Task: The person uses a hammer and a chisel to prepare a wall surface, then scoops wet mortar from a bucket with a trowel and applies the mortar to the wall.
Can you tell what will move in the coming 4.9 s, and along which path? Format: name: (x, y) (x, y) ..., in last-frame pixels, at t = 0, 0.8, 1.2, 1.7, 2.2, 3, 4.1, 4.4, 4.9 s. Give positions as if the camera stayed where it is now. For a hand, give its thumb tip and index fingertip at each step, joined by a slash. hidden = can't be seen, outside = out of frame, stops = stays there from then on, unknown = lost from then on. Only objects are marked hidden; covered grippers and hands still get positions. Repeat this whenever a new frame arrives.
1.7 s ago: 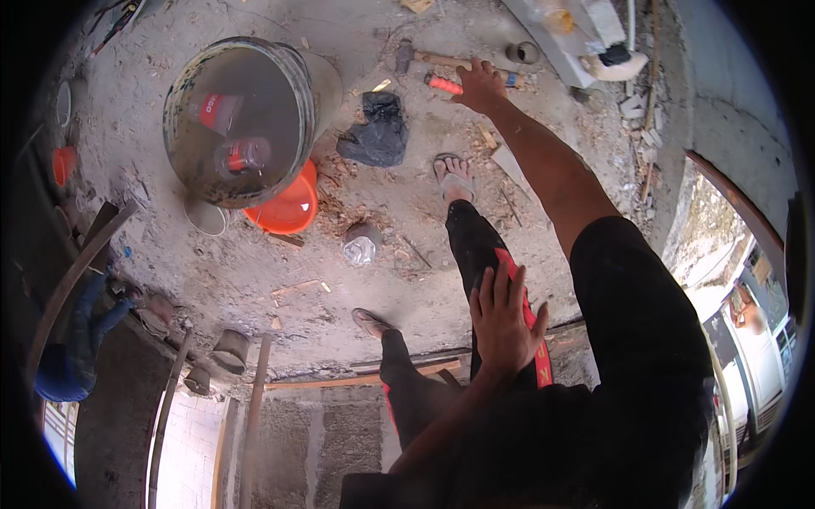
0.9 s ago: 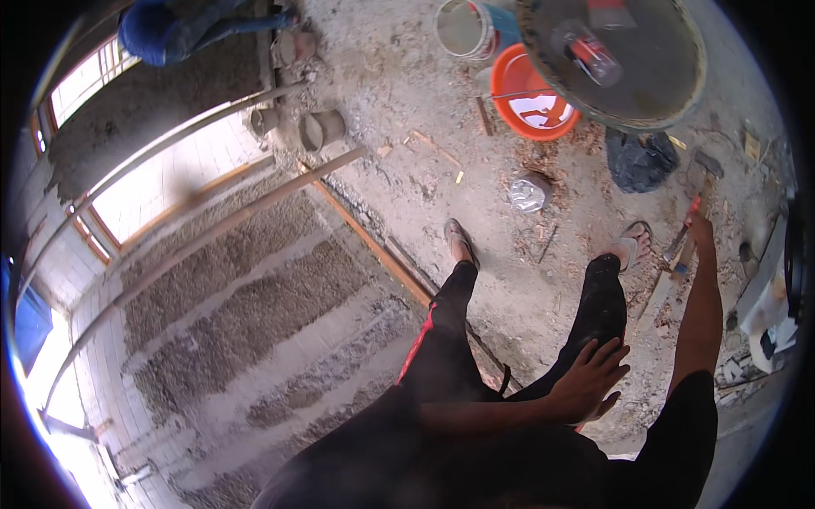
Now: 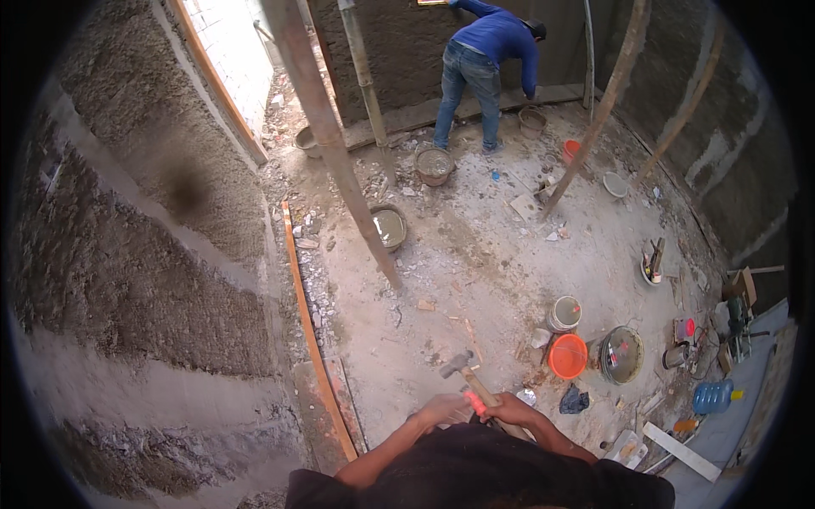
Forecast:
ball-peen hammer with wooden handle: (484, 393) (322, 224) (310, 171) (292, 116) (278, 107) (274, 124) (279, 120) (276, 118) (271, 120)
chisel with orange grip: (476, 403) (259, 270) (251, 196) (262, 159) (263, 135) (256, 137) stops
left hand: (468, 397)/(469, 406) (256, 267)/(256, 264) (251, 195)/(256, 197) (259, 155)/(265, 156) (262, 132)/(267, 133) (256, 135)/(254, 137) (250, 132)/(255, 131) stops
right hand: (482, 416)/(481, 414) (329, 236)/(331, 235) (310, 183)/(313, 183) (292, 123)/(294, 124) (278, 112)/(280, 114) (273, 127)/(274, 131) stops

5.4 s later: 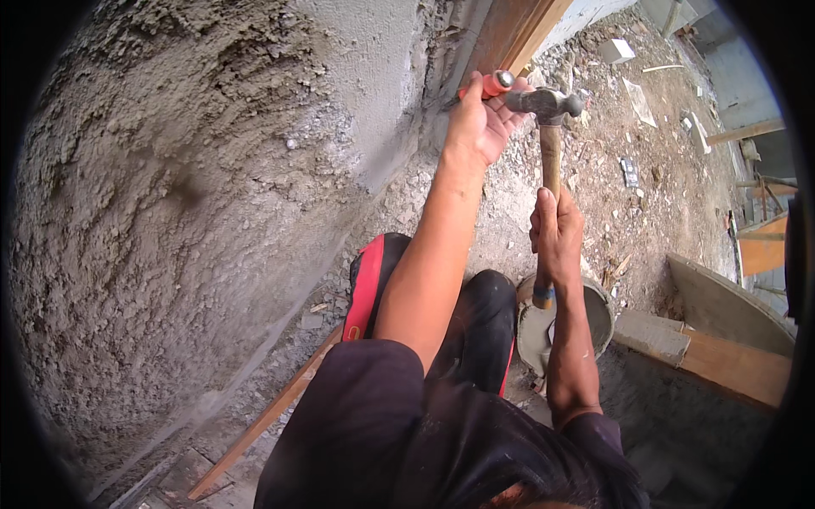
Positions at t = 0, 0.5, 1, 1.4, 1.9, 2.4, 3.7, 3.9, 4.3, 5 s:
ball-peen hammer with wooden handle: (550, 185) (621, 251) (635, 307) (599, 247) (614, 244) (602, 251) (570, 198) (592, 201) (565, 191) (611, 240)
chisel with orange grip: (476, 90) (500, 112) (496, 113) (496, 109) (501, 123) (492, 118) (483, 101) (485, 99) (479, 101) (484, 135)
left hand: (472, 76)/(503, 83) (512, 103)/(518, 128) (508, 106)/(514, 129) (505, 100)/(512, 123) (511, 114)/(518, 137) (504, 112)/(506, 134) (485, 88)/(509, 107) (487, 86)/(515, 103) (481, 91)/(513, 108) (500, 129)/(504, 152)
right hand: (548, 189)/(542, 211) (605, 268)/(583, 261) (622, 311)/(607, 272) (578, 249)/(556, 250) (603, 252)/(579, 259) (587, 265)/(565, 268) (561, 203)/(552, 219) (570, 198)/(555, 211) (562, 194)/(550, 215) (598, 247)/(580, 258)

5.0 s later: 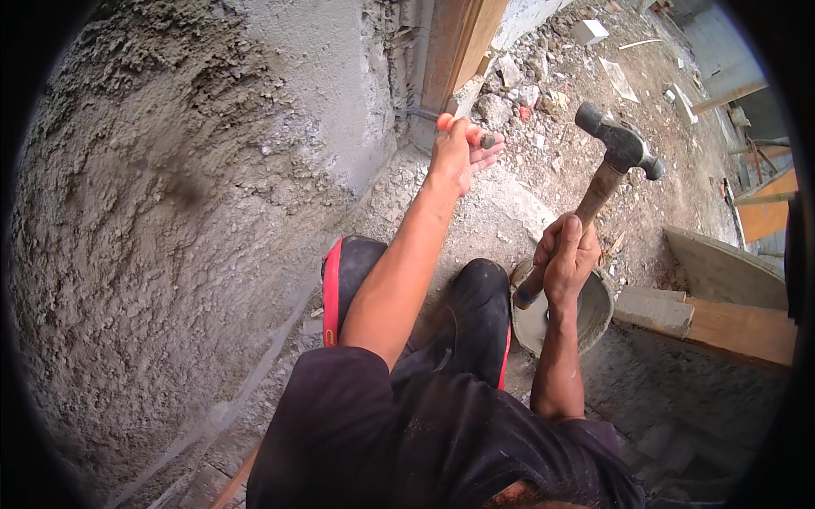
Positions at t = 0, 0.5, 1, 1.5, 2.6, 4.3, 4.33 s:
ball-peen hammer with wooden handle: (587, 209) (584, 215) (557, 205) (533, 191) (573, 219) (526, 196) (540, 204)
chisel with orange grip: (453, 126) (453, 117) (450, 110) (450, 110) (450, 130) (438, 121) (442, 130)
left hand: (468, 118)/(475, 140) (461, 107)/(474, 127) (453, 94)/(470, 110) (455, 99)/(471, 113) (463, 123)/(471, 142) (447, 114)/(463, 125) (450, 118)/(464, 130)
right hand: (575, 217)/(559, 231) (570, 223)/(552, 232) (543, 216)/(527, 230) (517, 192)/(512, 203) (559, 224)/(547, 242) (518, 192)/(516, 214) (528, 197)/(523, 219)

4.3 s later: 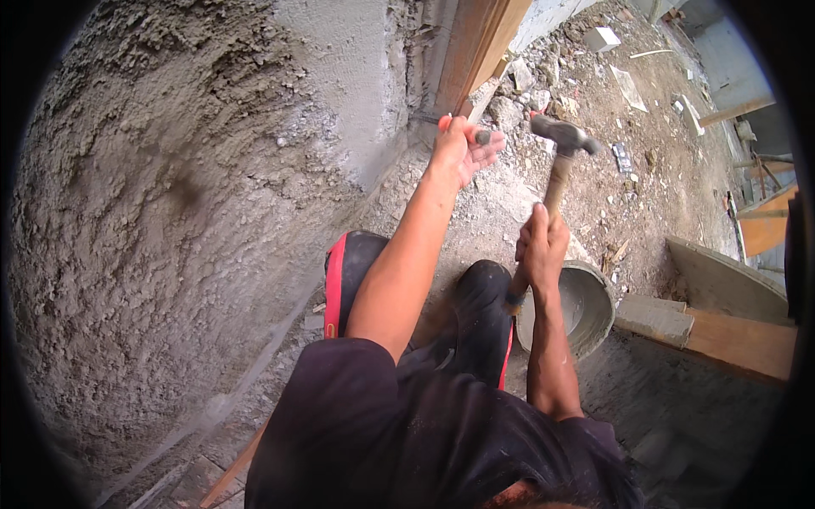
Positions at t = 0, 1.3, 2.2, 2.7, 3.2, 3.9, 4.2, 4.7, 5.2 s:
ball-peen hammer with wooden handle: (550, 206) (533, 184) (514, 173) (556, 186) (569, 206) (547, 256) (527, 256) (505, 268) (462, 274)
chisel with orange grip: (455, 127) (449, 107) (449, 105) (454, 110) (465, 145) (437, 159) (432, 163) (429, 158) (433, 154)
left hand: (462, 116)/(477, 128) (455, 96)/(475, 107) (456, 92)/(472, 102) (461, 105)/(473, 113) (477, 138)/(487, 154) (448, 150)/(450, 161) (446, 157)/(442, 167) (438, 138)/(438, 155) (440, 134)/(442, 148)
right hand: (539, 199)/(532, 220) (527, 186)/(523, 205) (517, 173)/(517, 192) (544, 191)/(531, 205) (553, 214)/(539, 221) (532, 261)/(525, 267) (513, 264)/(506, 266) (489, 264)/(480, 274) (443, 261)/(445, 260)

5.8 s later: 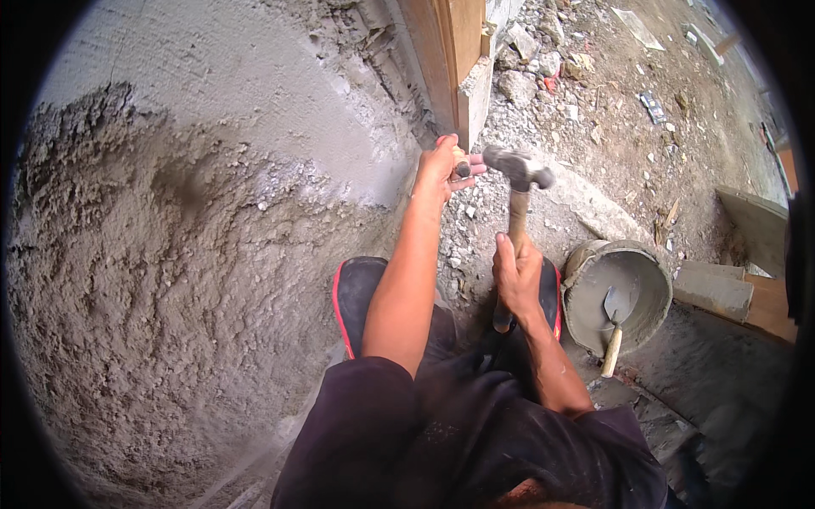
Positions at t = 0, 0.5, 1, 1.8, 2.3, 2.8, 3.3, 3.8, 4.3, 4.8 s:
ball-peen hammer with wooden handle: (516, 234) (588, 227) (506, 197) (651, 229) (751, 268) (692, 147) (743, 220) (658, 139) (778, 225) (689, 108)
chisel with orange grip: (453, 154) (453, 138) (435, 129) (497, 74) outside outside outside outside outside outside
left hand: (454, 136)/(466, 152) (442, 124)/(468, 134) (426, 120)/(450, 125) (480, 59)/(512, 82) outside outside outside/(500, 4) outside outside outside
right hand: (503, 235)/(503, 249) (576, 225)/(565, 250) (510, 209)/(512, 216) (636, 235)/(620, 251) (743, 275)/(706, 238) (679, 168)/(649, 179) (731, 253)/(685, 221) (695, 166)/(659, 174) (765, 201)/(725, 196) (692, 99)/(668, 132)

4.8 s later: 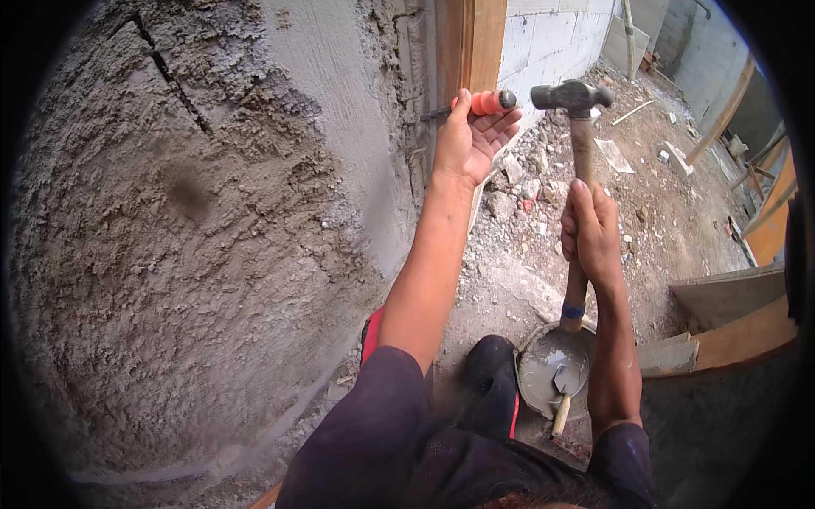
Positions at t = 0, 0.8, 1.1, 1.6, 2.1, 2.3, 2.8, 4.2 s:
ball-peen hammer with wooden handle: (583, 191) (658, 221) (682, 228) (659, 172) (601, 164) (660, 154) (640, 143) (621, 287)
chisel with orange grip: (474, 104) (495, 128) (484, 86) (485, 83) (477, 63) (484, 67) (476, 75) (459, 259)
left hand: (463, 93)/(496, 99) (489, 114)/(520, 129) (474, 72)/(509, 81) (471, 69)/(506, 76) (461, 54)/(499, 53) (461, 55)/(500, 53) (459, 58)/(498, 57) (455, 232)/(454, 241)
right hand: (583, 185)/(573, 207) (658, 215)/(636, 233) (693, 227)/(664, 234) (663, 173)/(634, 188) (599, 132)/(591, 160) (645, 136)/(621, 151) (638, 118)/(621, 143) (619, 268)/(609, 290)

